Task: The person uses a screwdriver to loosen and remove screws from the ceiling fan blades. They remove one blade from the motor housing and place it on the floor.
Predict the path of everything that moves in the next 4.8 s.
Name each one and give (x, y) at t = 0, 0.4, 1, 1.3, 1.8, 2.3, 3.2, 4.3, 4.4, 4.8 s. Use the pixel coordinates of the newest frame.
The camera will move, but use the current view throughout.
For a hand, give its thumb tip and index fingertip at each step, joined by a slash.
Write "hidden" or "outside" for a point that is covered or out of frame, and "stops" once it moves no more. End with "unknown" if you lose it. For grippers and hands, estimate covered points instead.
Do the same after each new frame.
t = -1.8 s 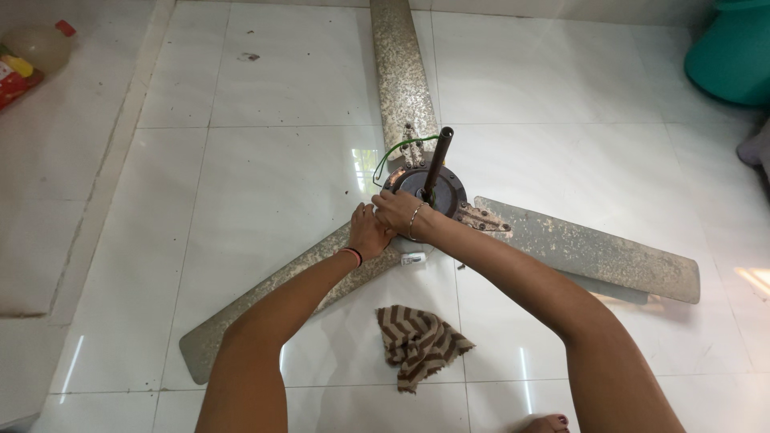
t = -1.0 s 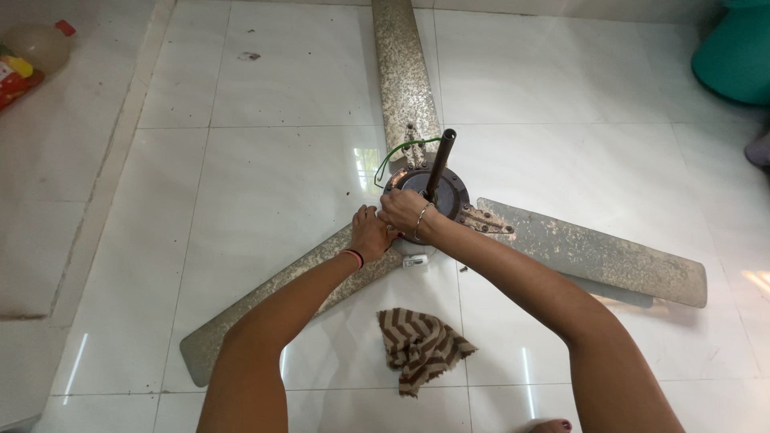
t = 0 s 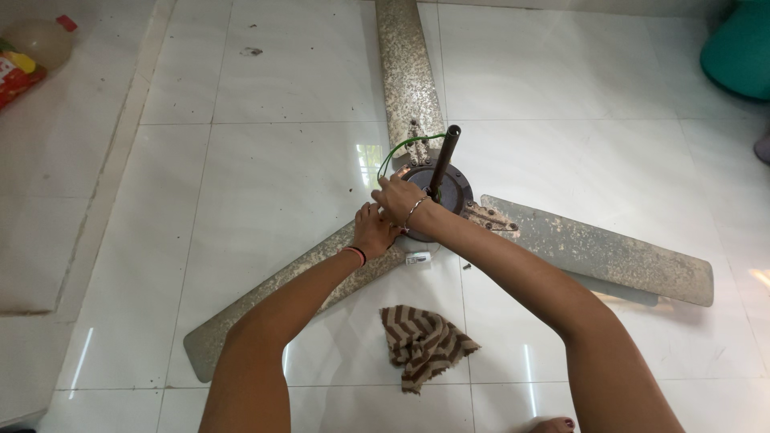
right hand: (385, 216)/(383, 200) (391, 211)/(388, 203) (400, 202)/(400, 197) (386, 217)/(392, 206) (393, 205)/(389, 197) (401, 205)/(403, 200) (400, 216)/(388, 204) (397, 214)/(399, 209) (393, 214)/(390, 207) (397, 213)/(403, 208)

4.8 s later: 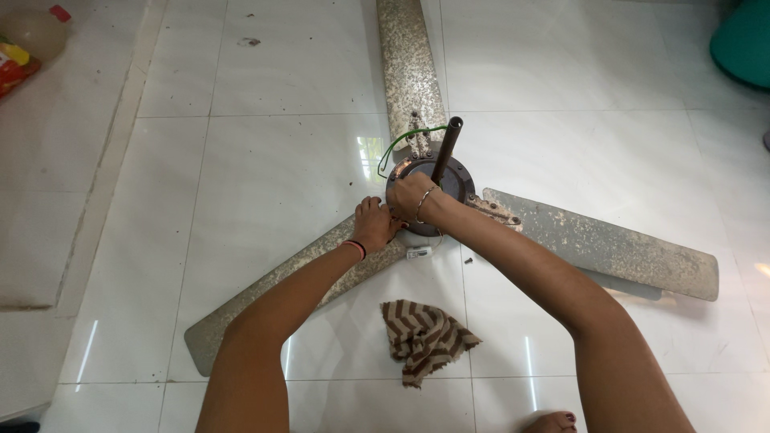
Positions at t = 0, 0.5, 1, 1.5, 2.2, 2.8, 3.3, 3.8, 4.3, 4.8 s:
yellow-handled screwdriver: hidden hidden hidden (390, 191) (389, 199) (450, 224) (467, 255) (466, 258) (490, 247) (597, 183)
speckled fan blade with bracket: (296, 285) (296, 285) (296, 285) (296, 285) (296, 285) (296, 285) (306, 291) (306, 286) (344, 291) (501, 301)
left hand: (402, 223)/(385, 211) (402, 224)/(387, 213) (403, 225)/(384, 213) (403, 225)/(386, 217) (400, 223)/(385, 217) (406, 224)/(385, 215) (401, 226)/(381, 212) (360, 242)/(347, 238) (393, 229)/(377, 231) (494, 147)/(482, 151)
right hand: (398, 207)/(404, 202) (395, 203)/(401, 197) (401, 203)/(407, 202) (391, 194)/(401, 194) (399, 211)/(402, 201) (450, 236)/(453, 229) (468, 263)/(471, 257) (468, 272)/(479, 255) (490, 251)/(495, 259) (575, 178)/(558, 193)

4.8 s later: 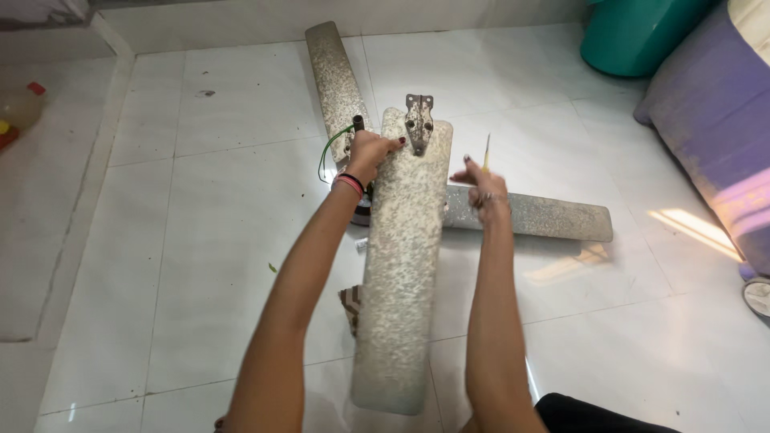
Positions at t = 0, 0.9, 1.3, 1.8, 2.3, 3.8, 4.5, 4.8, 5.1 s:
yellow-handled screwdriver: (485, 166) (486, 191) (500, 222) (425, 320) (516, 345) (479, 267) (471, 247) (430, 215) (419, 217)
speckled fan blade with bracket: (403, 259) (448, 179) (461, 194) (442, 265) (558, 305) (440, 189) (438, 201) stops
ceiling fan motor with rod and blades: (359, 192) (359, 192) (359, 192) (359, 192) (359, 192) (359, 192) (359, 192) (377, 202) (368, 201)
left hand: (400, 145)/(391, 150) (433, 189)/(437, 192) (422, 198)/(446, 202) (425, 271)/(427, 266) (520, 299)/(497, 290) (453, 257)/(432, 234) (419, 255)/(414, 236) (363, 223)/(361, 212) (385, 226)/(383, 213)
right hand: (466, 164)/(459, 179) (469, 192)/(462, 192) (483, 224)/(477, 220) (412, 310)/(420, 298) (500, 328)/(517, 329) (469, 263)/(477, 257) (471, 259)/(474, 249) (436, 223)/(442, 211) (438, 223)/(436, 218)

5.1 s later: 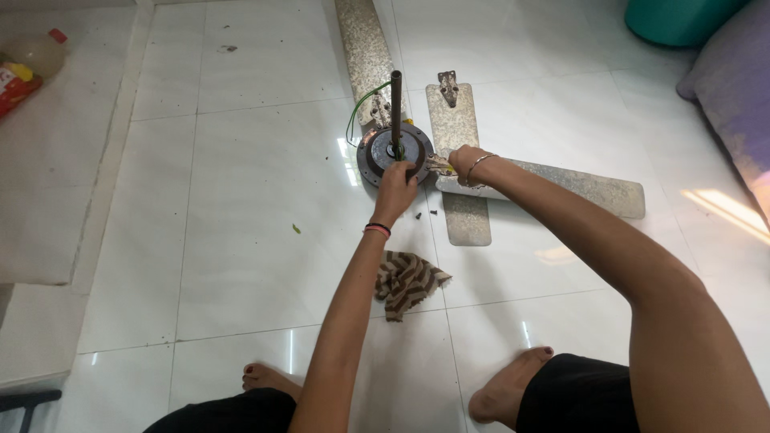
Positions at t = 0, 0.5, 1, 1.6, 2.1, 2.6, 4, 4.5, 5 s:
yellow-handled screwdriver: (446, 170) (438, 154) (437, 152) (434, 154) (436, 154) hidden (435, 158) stops
left hand: (414, 177)/(412, 164) (422, 195)/(417, 168) (422, 197)/(417, 170) (421, 197)/(418, 170) (420, 197)/(419, 171) (417, 196)/(422, 174) (415, 206)/(422, 174) stops
right hand: (465, 175)/(463, 170) (440, 150)/(441, 149) (444, 151)/(435, 148) (442, 153)/(436, 148) (445, 154)/(446, 146) (440, 153)/(437, 149) (442, 146)/(444, 146) (430, 156)/(435, 134) (440, 149)/(434, 146)

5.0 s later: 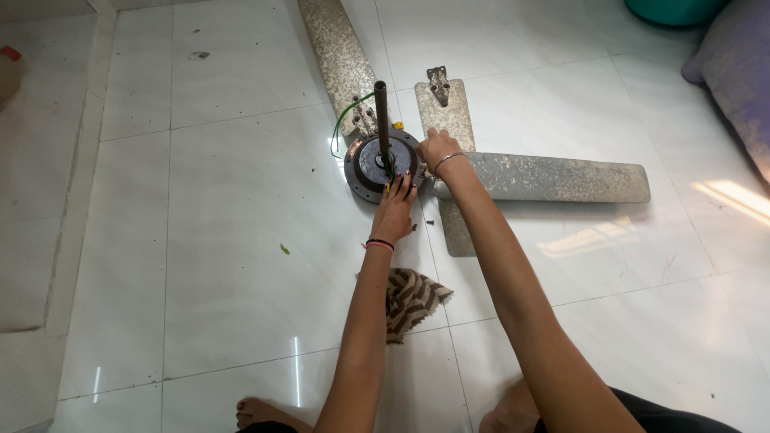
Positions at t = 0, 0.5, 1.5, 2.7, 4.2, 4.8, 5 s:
right hand: (430, 159)/(424, 156) (433, 154)/(441, 155) (424, 130)/(442, 147) (436, 148)/(432, 140) (428, 155)/(421, 136) (435, 153)/(425, 146) (413, 165)/(427, 146)

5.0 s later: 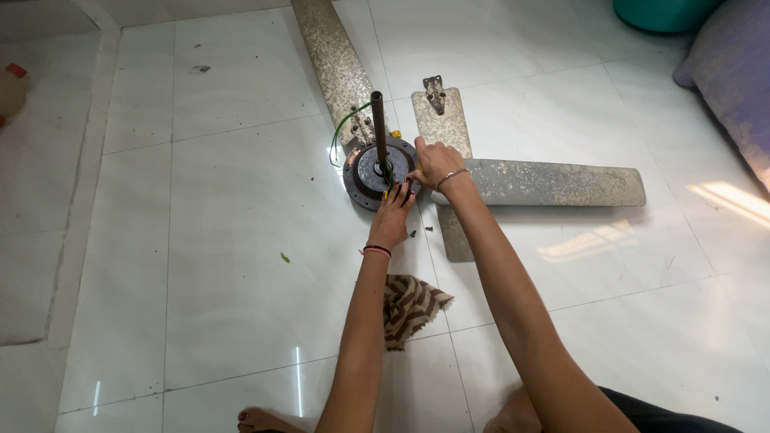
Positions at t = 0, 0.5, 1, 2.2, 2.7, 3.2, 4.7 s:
right hand: (410, 172)/(424, 153) (432, 156)/(433, 148) (431, 167)/(428, 145) (436, 155)/(439, 157) (430, 169)/(426, 160) (427, 164)/(428, 159) (426, 175)/(423, 165)

